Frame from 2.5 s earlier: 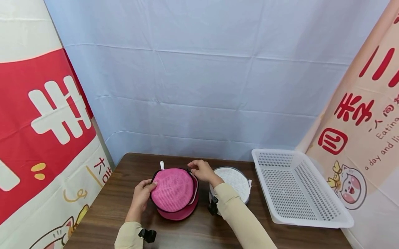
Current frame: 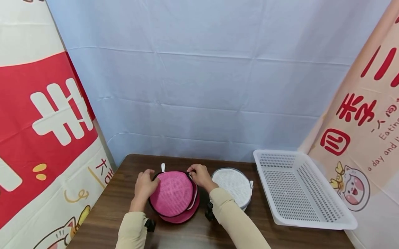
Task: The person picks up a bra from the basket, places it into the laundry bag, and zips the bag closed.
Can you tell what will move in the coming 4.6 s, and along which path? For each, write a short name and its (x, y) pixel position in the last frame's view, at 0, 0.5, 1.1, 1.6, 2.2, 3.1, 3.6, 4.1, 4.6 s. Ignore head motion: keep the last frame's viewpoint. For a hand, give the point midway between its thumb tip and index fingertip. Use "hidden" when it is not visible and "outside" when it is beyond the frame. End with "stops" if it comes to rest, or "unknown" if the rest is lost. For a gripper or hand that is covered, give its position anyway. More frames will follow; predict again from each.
left hand: (161, 175) (178, 170) (187, 172) (186, 174) (180, 172) (171, 171) (168, 171) (166, 173) (166, 175)

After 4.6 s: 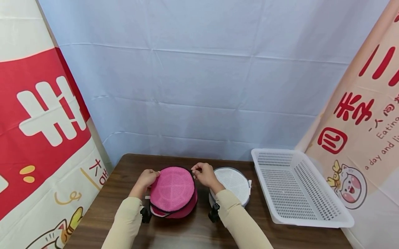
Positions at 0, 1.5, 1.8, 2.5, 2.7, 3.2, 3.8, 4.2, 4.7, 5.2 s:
left hand: (164, 175) (185, 170) (183, 170) (178, 168) (176, 167) (169, 167) (163, 169) (163, 171) (167, 167) (187, 168)

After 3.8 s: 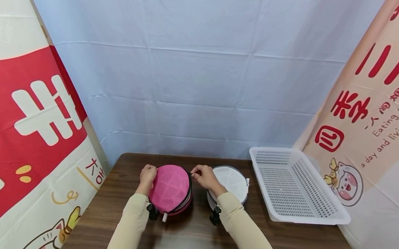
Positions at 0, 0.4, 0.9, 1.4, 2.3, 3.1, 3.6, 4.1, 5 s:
left hand: (161, 168) (161, 170) (165, 167) (185, 167) (184, 171) (175, 168) (166, 167) (166, 170) (186, 168)

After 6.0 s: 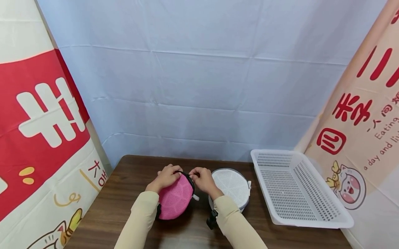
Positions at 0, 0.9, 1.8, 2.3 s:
left hand: (186, 173) (178, 168) (173, 167) (171, 168)

